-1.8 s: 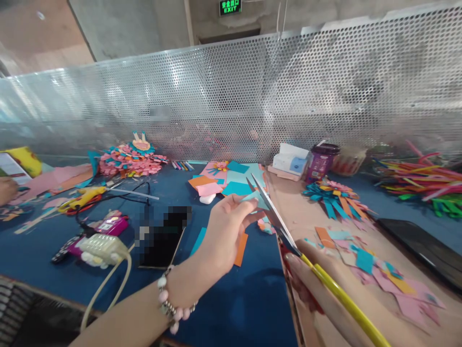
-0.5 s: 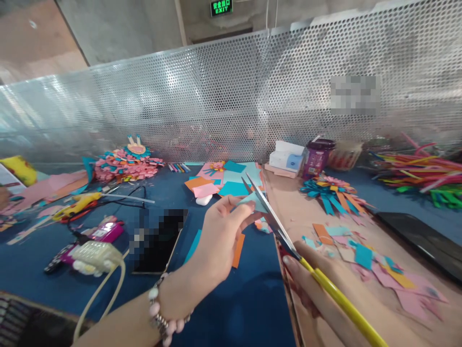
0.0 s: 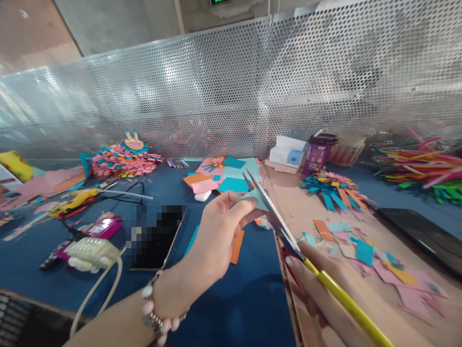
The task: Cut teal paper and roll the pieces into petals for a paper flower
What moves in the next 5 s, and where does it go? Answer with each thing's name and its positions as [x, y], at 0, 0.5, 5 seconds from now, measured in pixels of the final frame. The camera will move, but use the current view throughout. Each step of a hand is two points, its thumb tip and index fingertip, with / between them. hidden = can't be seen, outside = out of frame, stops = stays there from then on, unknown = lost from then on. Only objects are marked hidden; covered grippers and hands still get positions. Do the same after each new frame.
small light teal paper piece: [253, 199] [252, 200] [257, 209]
left hand: [256, 199]/[257, 200] [257, 199]/[257, 204] [257, 210]/[260, 208]

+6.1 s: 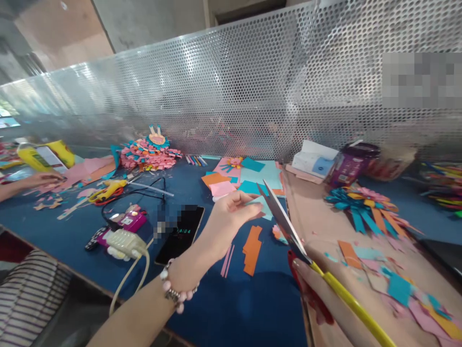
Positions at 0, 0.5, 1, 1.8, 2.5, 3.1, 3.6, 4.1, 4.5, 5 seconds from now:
scissors with yellow and red handles: [309, 261] [308, 268] [309, 272] [306, 271] [306, 271] [332, 218] [332, 227] stops
small light teal paper piece: [261, 204] [261, 207] [262, 207] [260, 207] [260, 207] [248, 201] [251, 210] [264, 224] [267, 237] [269, 243]
left hand: [263, 203]/[262, 205] [266, 206]/[262, 212] [265, 207]/[262, 214] [265, 208]/[264, 212] [265, 207]/[264, 209] [254, 204]/[252, 204] [253, 213]/[255, 210] [259, 229]/[261, 217] [263, 239]/[268, 220] [265, 242]/[269, 226]
right hand: [297, 255]/[294, 259] [291, 262]/[298, 281] [291, 261]/[298, 280] [289, 265]/[305, 288] [286, 263]/[305, 288] [326, 223]/[342, 227] [296, 226]/[294, 227] [267, 232]/[262, 232] [276, 247]/[269, 240] [277, 247]/[269, 243]

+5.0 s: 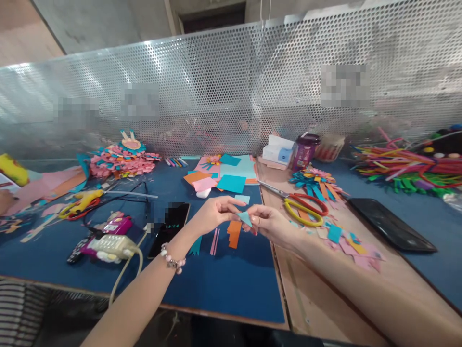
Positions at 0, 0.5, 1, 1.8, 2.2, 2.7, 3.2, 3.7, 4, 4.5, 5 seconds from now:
left hand: [242, 218]/[244, 206] [242, 214]/[245, 205] [242, 214]/[244, 207] [242, 210]/[243, 201] [245, 219]/[249, 212] [243, 216]/[244, 214] [249, 222]/[249, 216] [248, 220]/[249, 219] stops

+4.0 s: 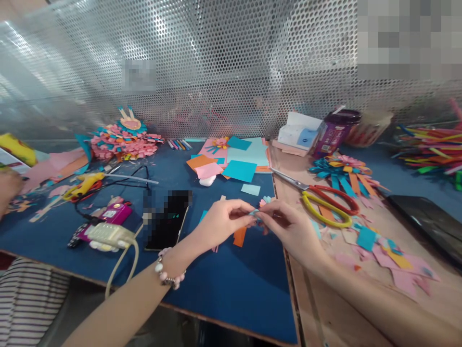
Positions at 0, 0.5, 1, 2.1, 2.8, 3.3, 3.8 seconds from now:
right hand: [259, 215]/[261, 216] [260, 215]/[261, 217] [261, 218]/[259, 218] [263, 221]/[261, 224] [257, 222]/[257, 224] [261, 216]/[258, 232] [263, 216]/[260, 231]

